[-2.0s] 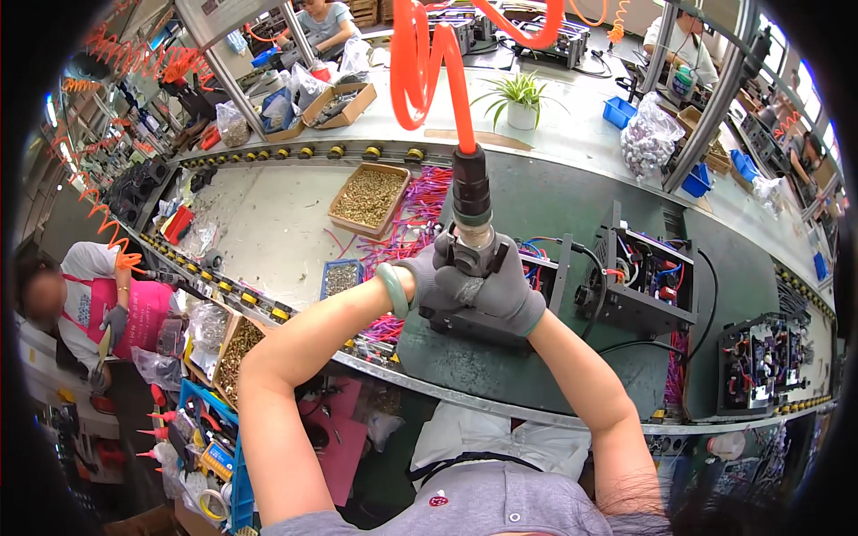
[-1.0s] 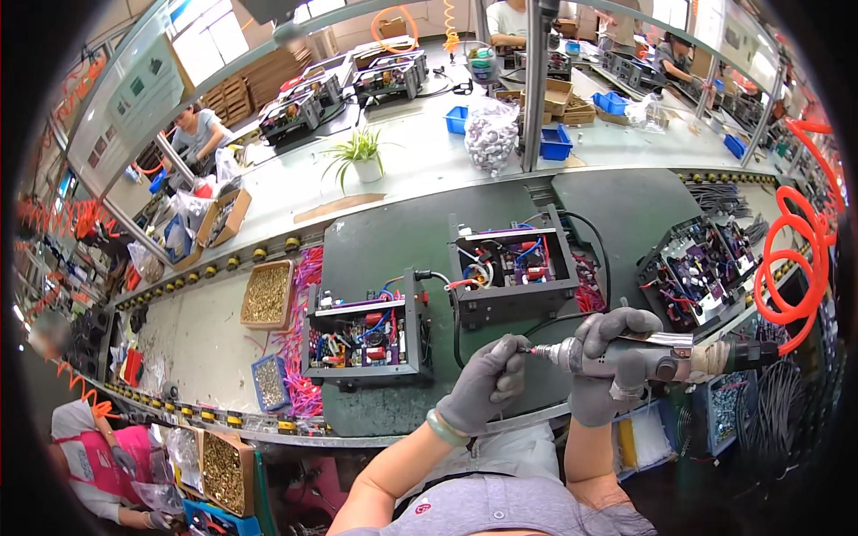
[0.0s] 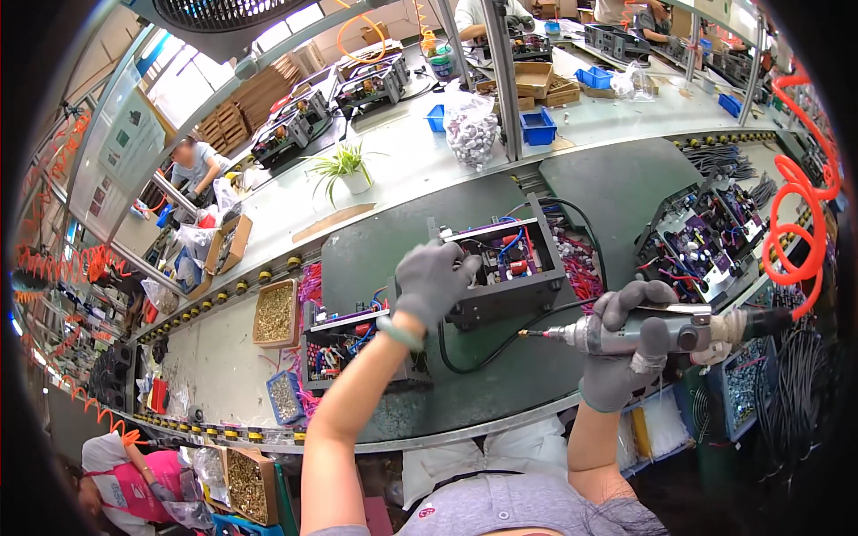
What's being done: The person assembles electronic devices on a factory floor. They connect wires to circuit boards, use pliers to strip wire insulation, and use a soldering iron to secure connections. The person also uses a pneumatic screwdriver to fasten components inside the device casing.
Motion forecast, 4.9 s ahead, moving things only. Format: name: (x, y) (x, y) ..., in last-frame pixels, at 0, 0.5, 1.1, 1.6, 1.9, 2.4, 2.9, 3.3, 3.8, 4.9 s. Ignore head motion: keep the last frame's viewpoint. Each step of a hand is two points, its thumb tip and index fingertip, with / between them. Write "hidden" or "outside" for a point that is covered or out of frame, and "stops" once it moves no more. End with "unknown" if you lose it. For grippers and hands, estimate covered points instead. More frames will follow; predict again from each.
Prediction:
pneumatic screwdriver: (657, 334) (652, 322) (587, 200) (531, 182) (488, 187) (484, 177) (476, 181) (481, 186) (604, 328) (605, 345)
left hand: (479, 262)/(460, 264) (466, 279)/(453, 272) (470, 271)/(470, 263) (469, 272)/(464, 267) (469, 268)/(464, 262) (476, 261)/(475, 258) (474, 263)/(475, 262) (461, 233)/(462, 227) (492, 348)/(508, 360) (471, 335)/(495, 347)
right hand: (656, 329)/(649, 284) (627, 318)/(625, 283) (540, 191)/(552, 187) (488, 191)/(496, 184) (457, 206)/(467, 192) (456, 193)/(468, 183) (450, 202)/(458, 189) (451, 207)/(456, 193) (549, 340)/(550, 297) (582, 354)/(582, 300)

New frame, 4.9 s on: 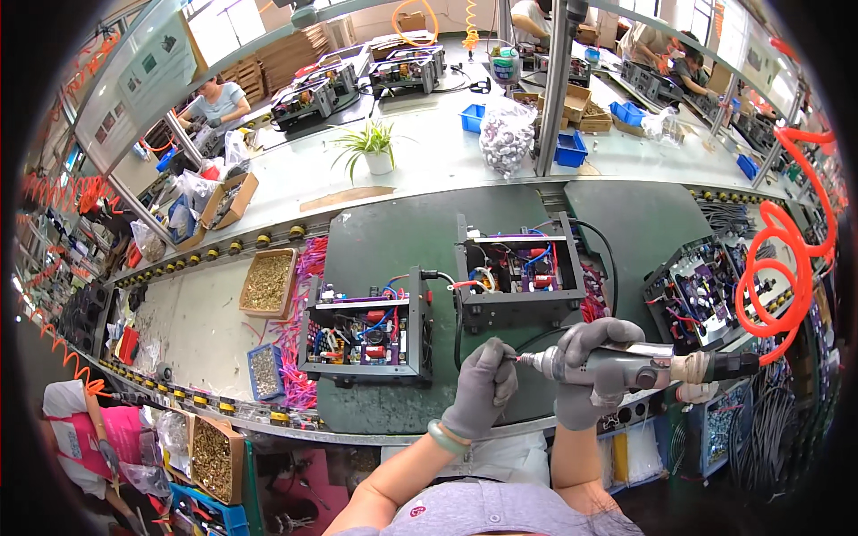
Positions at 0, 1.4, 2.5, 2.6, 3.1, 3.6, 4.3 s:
pneumatic screwdriver: (637, 367) (655, 332) (645, 311) (644, 310) (648, 291) (608, 258) (521, 225)
red wire with ring terminal: (465, 284) (465, 284) (504, 289) (507, 293) hidden hidden hidden
small brass screw: (515, 358) (534, 346) (529, 333) (529, 332) (529, 306) hidden hidden
left hand: (490, 340)/(510, 355) (461, 271)/(474, 270) (487, 296)/(490, 295) (490, 300)/(490, 298) (495, 298)/(487, 296) (493, 297)/(489, 297) (494, 286)/(501, 270)
right hand: (618, 372)/(619, 323) (641, 328)/(638, 307) (636, 308)/(634, 289) (635, 308)/(634, 288) (635, 292)/(636, 271) (567, 263)/(562, 250) (475, 250)/(488, 222)

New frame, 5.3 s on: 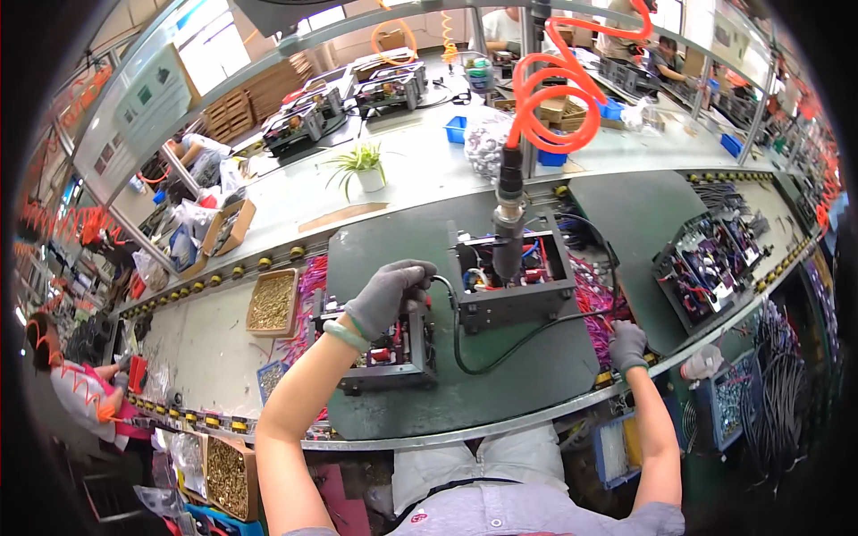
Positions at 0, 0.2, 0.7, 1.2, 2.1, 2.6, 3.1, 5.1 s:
red-handled pliers: (610, 327) (601, 322) (553, 368) (560, 367) (534, 404) (540, 403) hidden (399, 337)
left hand: (416, 269)/(431, 271) (394, 282)/(408, 287) (466, 267)/(473, 255) (462, 265)/(466, 258) (461, 262)/(459, 255) (461, 258)/(460, 256) (468, 255)/(467, 253) (352, 343)/(351, 337)
right hand: (612, 332)/(614, 327) (610, 334)/(610, 327) (565, 383)/(564, 350) (568, 396)/(568, 382) (539, 429)/(533, 408) (560, 405)/(549, 384) (545, 242)/(524, 222) (459, 338)/(423, 309)

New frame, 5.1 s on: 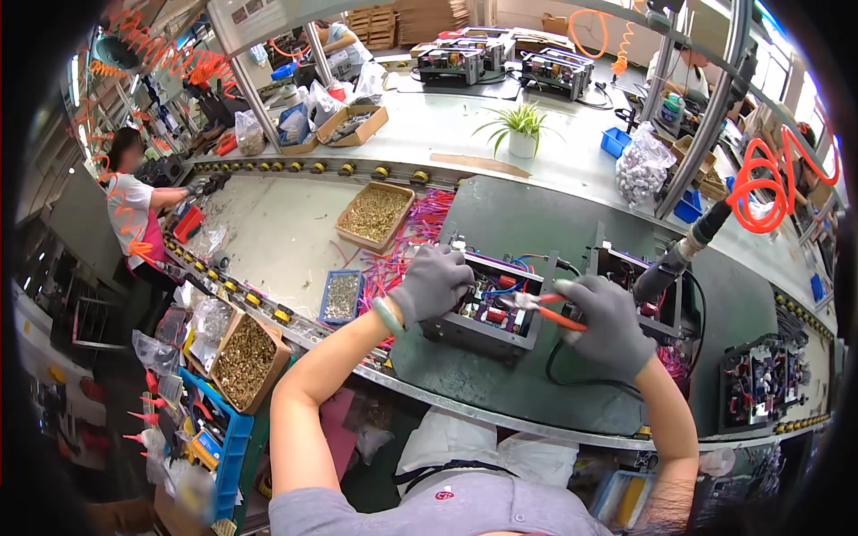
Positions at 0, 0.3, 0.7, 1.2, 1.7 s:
pneumatic screwdriver: (681, 252) (681, 252) (681, 252) (681, 252) (666, 240)
red-handled pliers: (543, 307) (486, 276) (487, 279) (608, 389) (614, 387)
left hand: (462, 287)/(464, 281) (449, 275)/(447, 273) (415, 258)/(414, 259) (355, 306)/(358, 304) (435, 275)/(444, 264)
right hand: (576, 333)/(565, 291) (523, 286)/(504, 256) (526, 294)/(517, 276) (614, 404)/(628, 369) (625, 255)/(645, 236)

